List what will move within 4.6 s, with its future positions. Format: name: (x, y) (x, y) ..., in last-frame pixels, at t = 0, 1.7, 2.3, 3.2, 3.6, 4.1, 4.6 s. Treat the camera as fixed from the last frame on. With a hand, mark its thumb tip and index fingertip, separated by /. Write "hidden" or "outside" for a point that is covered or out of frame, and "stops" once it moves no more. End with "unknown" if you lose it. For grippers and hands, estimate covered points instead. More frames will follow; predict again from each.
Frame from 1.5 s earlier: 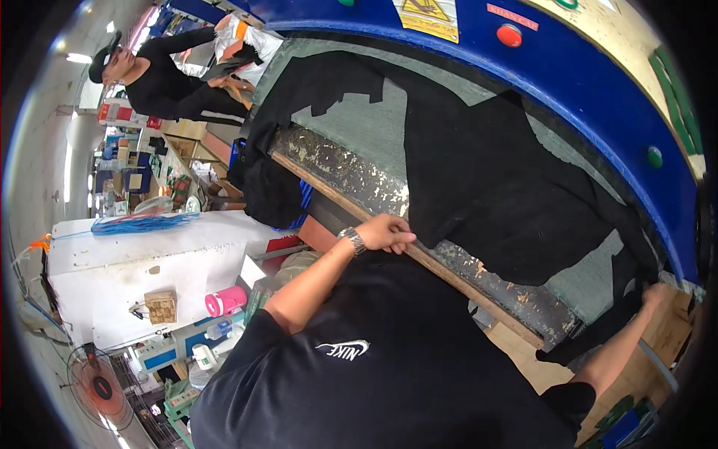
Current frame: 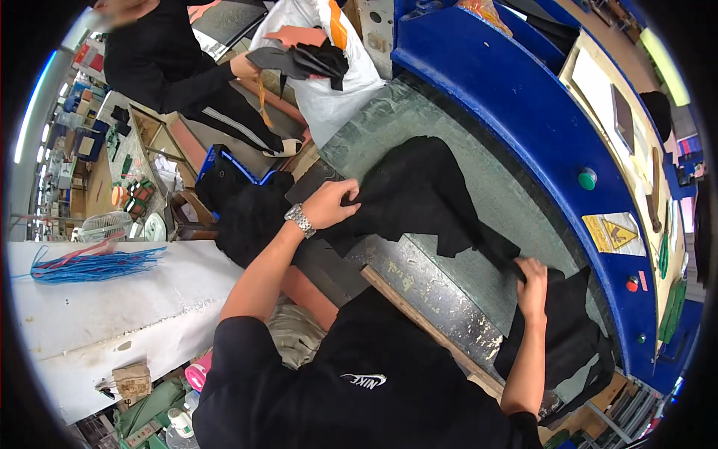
black leather hide: (482, 236) (626, 317) (490, 344) (513, 313) (509, 311) (504, 283) (494, 270)
right hand: (523, 277)/(520, 261) (640, 381)/(644, 377) (554, 413)/(563, 397) (523, 351)/(538, 341) (540, 328)/(555, 320) (513, 297)/(531, 283) (511, 300)/(532, 284)

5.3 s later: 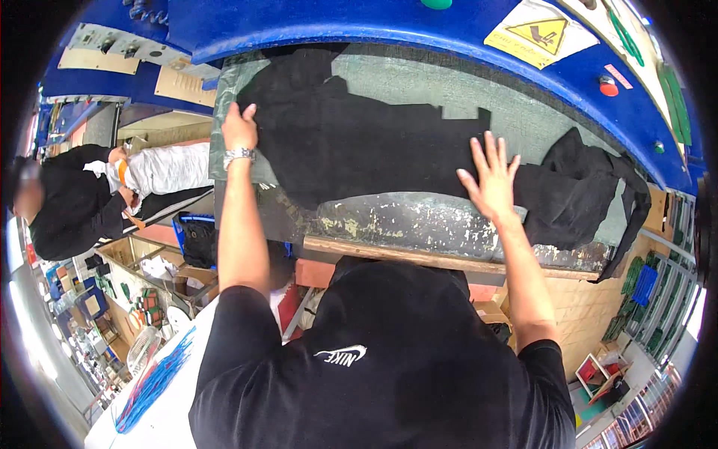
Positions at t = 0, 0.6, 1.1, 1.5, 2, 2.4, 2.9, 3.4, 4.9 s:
black leather hide: (432, 152) (412, 147) (466, 172) (512, 178) (541, 183) (543, 179) (531, 184) (550, 190) (524, 152)
left hand: (253, 105)/(236, 103) (262, 107)/(246, 104) (313, 129)/(305, 107) (512, 190)/(513, 161) (449, 110)/(447, 101) (436, 88)/(431, 76) (456, 94)/(440, 90) (488, 79)/(471, 79) (478, 168)/(451, 152)
right hand: (462, 171)/(474, 140) (450, 185)/(456, 151) (529, 241)/(547, 221) (554, 270)/(568, 263) (591, 197)/(600, 186) (609, 168)/(617, 156) (634, 177)/(636, 168) (673, 200)/(674, 192) (630, 229)/(643, 224)

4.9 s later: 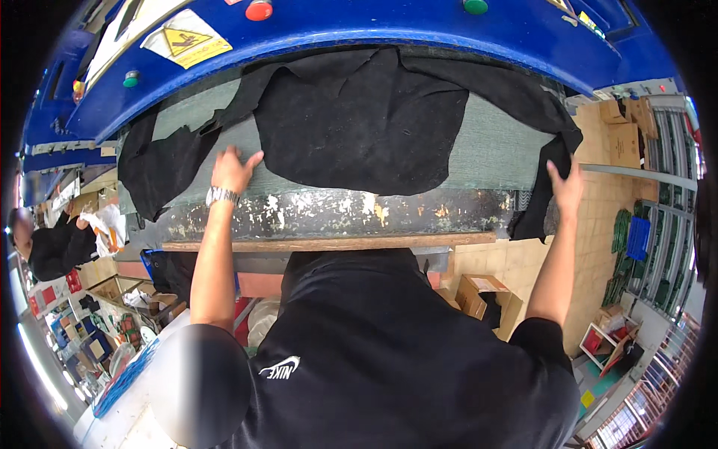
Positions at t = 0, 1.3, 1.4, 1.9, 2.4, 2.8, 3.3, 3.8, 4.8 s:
black leather hide: (353, 118) (340, 158) (336, 158) (349, 144) (343, 145) (360, 123) (342, 128) (352, 151) (333, 164)
left hand: (262, 154)/(239, 150) (280, 159)/(274, 125) (311, 167)/(309, 133) (322, 114)/(321, 106) (347, 107)/(349, 96) (334, 81)/(324, 69) (334, 197)/(332, 185) (314, 233)/(311, 224) (242, 107)/(226, 97)
right hand: (549, 162)/(572, 152) (613, 132)/(618, 129) (580, 130)/(587, 121) (485, 159)/(486, 157) (470, 174)/(470, 158) (493, 90)/(502, 78) (484, 127)/(489, 112) (519, 82)/(525, 74) (464, 73)/(478, 77)

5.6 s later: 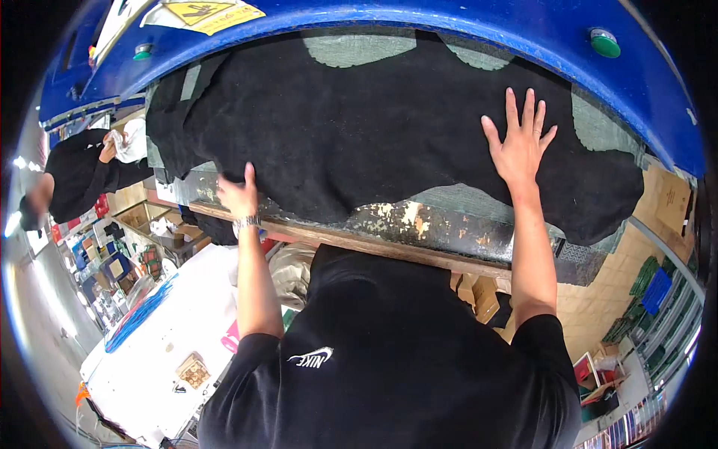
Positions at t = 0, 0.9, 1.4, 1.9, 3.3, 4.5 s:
black leather hide: (376, 129) (391, 121) (410, 119) stops
green metal cutting die: hidden hidden hidden hidden (266, 336) (275, 321)
left hand: (251, 163)/(222, 171) (366, 150)/(361, 122) (312, 137)/(295, 109) (383, 153)/(379, 118) (282, 319)/(283, 316) (279, 323)/(282, 319)
right hand: (487, 117)/(511, 88) (380, 139)/(390, 100) (588, 193)/(602, 183) (563, 161)/(583, 140) (268, 234)/(273, 222) (324, 272)/(321, 260)

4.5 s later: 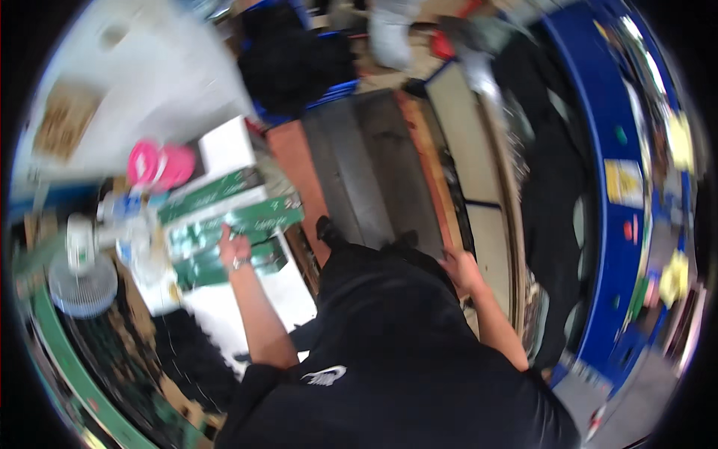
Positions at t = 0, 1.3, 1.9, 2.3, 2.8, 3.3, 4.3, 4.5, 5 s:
green metal cutting die: (238, 232) (584, 254) (572, 280) (573, 289) (571, 287) (570, 276) stops
green metal cutting die: (233, 219) (515, 190) (480, 164) (521, 193) (536, 196) (536, 196) (536, 196) (536, 196) (527, 197)
left hand: (223, 223)/(229, 223) (525, 168)/(517, 163) (496, 137)/(490, 141) (544, 180)/(542, 157) (549, 228)/(560, 216) (551, 216)/(557, 204) (552, 219)/(557, 206) (555, 222)/(561, 205) (522, 219)/(523, 203)
right hand: (442, 261)/(445, 249) (545, 295)/(560, 285) (551, 301)/(560, 295) (540, 306)/(561, 297) (551, 308)/(571, 298) (550, 315)/(561, 319) (549, 318)/(555, 321) (551, 318)/(558, 321) (550, 325)/(557, 326)

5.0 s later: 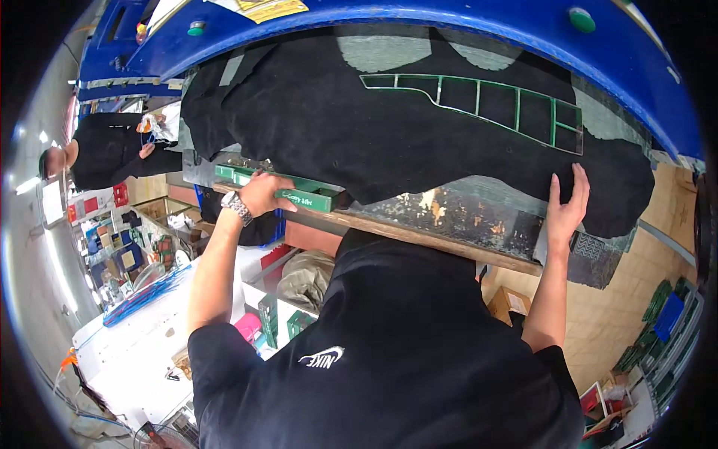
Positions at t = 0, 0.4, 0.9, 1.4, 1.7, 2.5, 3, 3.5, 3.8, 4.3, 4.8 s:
green metal cutting die: (280, 191) (267, 126) (293, 111) (388, 124) (402, 120) (403, 116) (407, 113) (408, 119) (403, 103) (403, 103) hidden
left hand: (294, 211)/(292, 189) (244, 201)/(234, 183) (232, 125)/(240, 103) (313, 135)/(304, 117) (310, 135)/(301, 122) (306, 135)/(298, 124) (312, 133)/(303, 122) (312, 136)/(303, 124) (309, 137)/(293, 115) (361, 169)/(353, 151) (361, 152)/(354, 134)
right hand: (557, 178)/(575, 166) (384, 185)/(403, 147) (339, 171)/(359, 106) (412, 153)/(415, 108) (457, 163)/(493, 144) (493, 157)/(523, 148) (494, 157)/(527, 147) (495, 162)/(529, 150) (497, 149)/(531, 135) (633, 111)/(614, 115) (447, 169)/(464, 157)

